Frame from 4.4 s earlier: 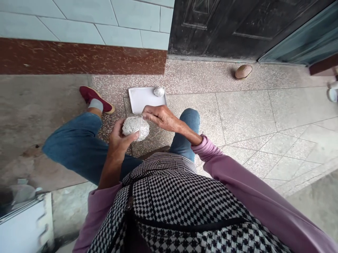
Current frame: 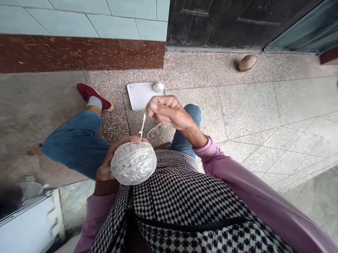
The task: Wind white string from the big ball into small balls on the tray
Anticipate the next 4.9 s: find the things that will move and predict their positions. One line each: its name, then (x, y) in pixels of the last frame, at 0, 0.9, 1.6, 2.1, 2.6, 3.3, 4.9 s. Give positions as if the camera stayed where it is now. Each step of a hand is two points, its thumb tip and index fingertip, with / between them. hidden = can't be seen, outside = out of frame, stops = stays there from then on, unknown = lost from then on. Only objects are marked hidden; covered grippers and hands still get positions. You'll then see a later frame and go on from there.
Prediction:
big white string ball: hidden hidden hidden (130, 162) (142, 163) (138, 166) hidden
right hand: (141, 109)/(145, 119) (143, 119)/(143, 130) (157, 119)/(147, 117) (128, 141)/(128, 138) (130, 138)/(138, 136) (138, 150)/(133, 147) (120, 146)/(121, 144)

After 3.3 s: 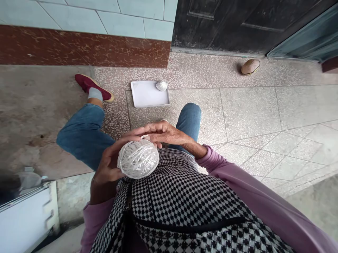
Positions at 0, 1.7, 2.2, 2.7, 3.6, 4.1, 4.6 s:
big white string ball: (138, 158) hidden hidden (106, 135) (100, 134) (73, 134) (34, 134)
tiny white string ball: (167, 120) (167, 120) (167, 120) (167, 120) (167, 120) (167, 120) (192, 96)
right hand: (139, 141)/(135, 140) (122, 138)/(122, 136) (181, 93)/(188, 97) (177, 87)/(175, 85) (132, 122)/(136, 124) (234, 55)/(238, 74) (215, 66)/(221, 79)

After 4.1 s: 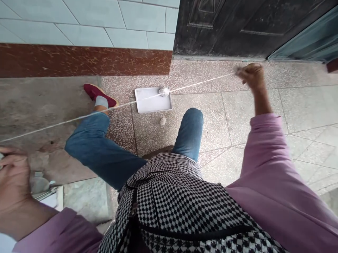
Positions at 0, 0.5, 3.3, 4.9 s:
big white string ball: (80, 141) (46, 142) hidden (78, 144)
tiny white string ball: (163, 121) (193, 102) (193, 106) hidden
right hand: (234, 61)/(238, 79) (215, 73)/(221, 85) (146, 131)/(154, 138) unknown

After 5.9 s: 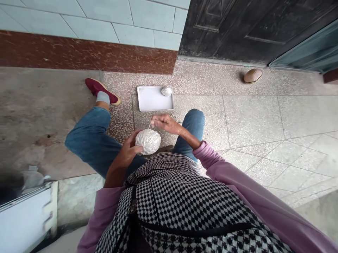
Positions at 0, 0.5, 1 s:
big white string ball: (148, 141) (142, 138) (138, 130)
left hand: (144, 144)/(143, 133) (145, 142)/(140, 131) (139, 133)/(134, 125)
right hand: (142, 122)/(153, 129) (144, 138)/(152, 140) (142, 151)/(154, 153)

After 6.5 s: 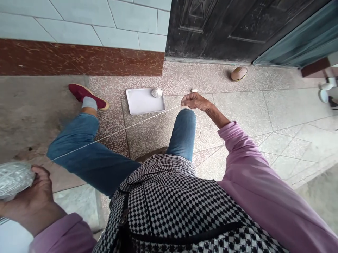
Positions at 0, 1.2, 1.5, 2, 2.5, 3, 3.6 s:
big white string ball: (14, 179) hidden hidden (98, 134) (115, 133) (133, 134) (140, 141)
right hand: (176, 105)/(183, 106) (177, 100)/(190, 102) (191, 82)/(205, 89) (151, 105)/(147, 105) (126, 156)/(135, 159) (136, 131)/(146, 136) (133, 124)/(147, 131)

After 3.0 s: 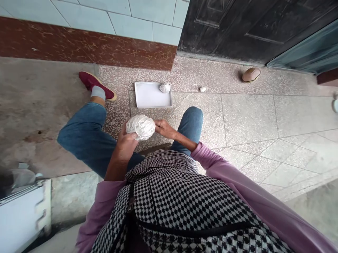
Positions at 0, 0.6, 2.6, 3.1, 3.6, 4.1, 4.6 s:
big white string ball: (140, 127) (147, 135) (110, 143) (106, 139) (102, 136) (100, 135) (101, 143)
left hand: (138, 132)/(138, 120) (144, 136)/(143, 126) (94, 148)/(111, 126) unknown
right hand: (142, 124)/(152, 131) (141, 117)/(154, 126) unknown

